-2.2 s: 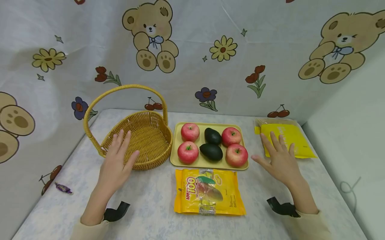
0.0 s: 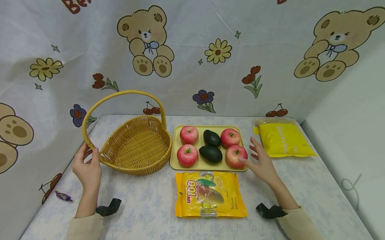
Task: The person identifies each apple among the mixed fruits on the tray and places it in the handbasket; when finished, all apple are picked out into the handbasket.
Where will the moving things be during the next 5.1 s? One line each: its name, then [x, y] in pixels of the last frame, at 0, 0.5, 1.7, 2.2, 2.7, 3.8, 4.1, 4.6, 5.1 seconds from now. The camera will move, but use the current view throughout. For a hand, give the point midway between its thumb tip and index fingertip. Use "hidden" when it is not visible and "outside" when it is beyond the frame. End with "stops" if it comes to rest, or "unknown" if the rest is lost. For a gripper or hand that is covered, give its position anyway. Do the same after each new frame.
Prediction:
red apple: [236, 157] [236, 157] [237, 157] [237, 152] [211, 139] [140, 140] [136, 143] stops
right hand: [248, 148] [244, 152] [241, 156] [241, 151] [215, 139] [143, 140] [138, 142] stops

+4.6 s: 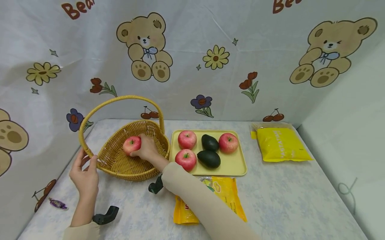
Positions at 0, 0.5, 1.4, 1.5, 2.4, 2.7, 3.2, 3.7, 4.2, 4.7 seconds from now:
right hand: [136, 145] [136, 145] [134, 147] [133, 147] [189, 133] [218, 126] [238, 128] [238, 131] [237, 136] [234, 138]

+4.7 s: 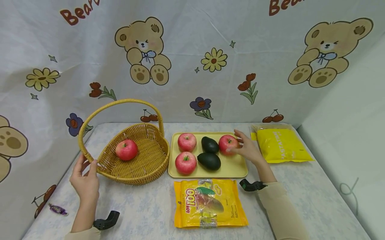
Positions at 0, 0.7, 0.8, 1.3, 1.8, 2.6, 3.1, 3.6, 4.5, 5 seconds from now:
red apple: [228, 145] [228, 145] [228, 145] [228, 145] [228, 145] [230, 139] [217, 138] [180, 140] [144, 145] [144, 141]
right hand: [233, 140] [231, 143] [231, 143] [231, 143] [231, 142] [233, 138] [219, 136] [181, 139] [146, 143] [145, 140]

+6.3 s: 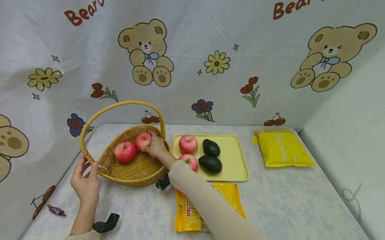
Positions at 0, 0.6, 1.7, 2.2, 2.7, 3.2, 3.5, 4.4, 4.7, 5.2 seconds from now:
right hand: [148, 140] [147, 139] [181, 145] [189, 151] [189, 157] [187, 162] [188, 164] [188, 165] [188, 165] [185, 156]

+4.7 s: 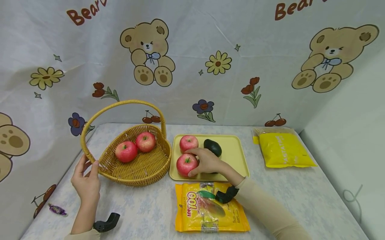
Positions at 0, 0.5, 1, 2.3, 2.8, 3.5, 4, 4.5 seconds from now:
red apple: [187, 165] [184, 159] [177, 145] [138, 158] [133, 164] [132, 166] stops
right hand: [188, 165] [186, 156] [178, 144] [138, 157] [132, 162] stops

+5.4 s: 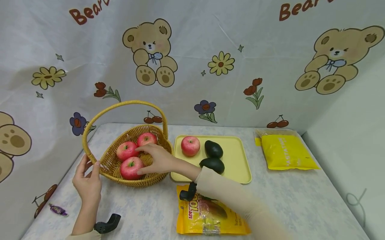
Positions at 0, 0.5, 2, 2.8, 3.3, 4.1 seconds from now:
right hand: [138, 162] [166, 145] [192, 136] [189, 142] stops

